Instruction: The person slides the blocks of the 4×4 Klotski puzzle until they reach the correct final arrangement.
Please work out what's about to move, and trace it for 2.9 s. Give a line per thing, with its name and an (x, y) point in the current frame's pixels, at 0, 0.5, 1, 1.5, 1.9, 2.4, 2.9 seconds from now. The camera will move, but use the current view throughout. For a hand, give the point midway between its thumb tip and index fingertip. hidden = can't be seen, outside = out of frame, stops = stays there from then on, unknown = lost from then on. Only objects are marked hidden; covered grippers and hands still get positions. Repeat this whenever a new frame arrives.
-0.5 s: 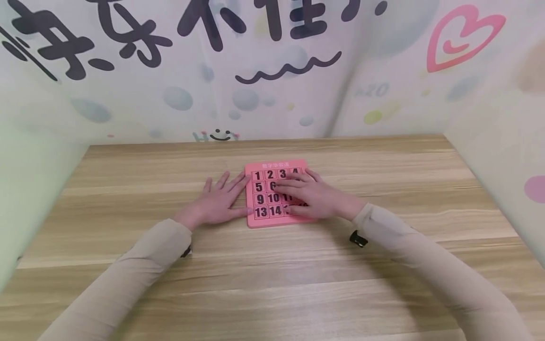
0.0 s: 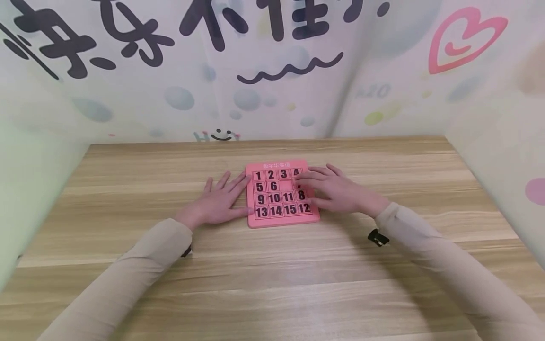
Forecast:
pink number 7 tile: (299, 186) (286, 186) stops
pink number 8 tile: (301, 195) (301, 195) (301, 195) (301, 195) (299, 184) stops
right hand: (299, 192) (294, 196) (302, 199) (305, 206) (303, 197) (305, 207) unknown

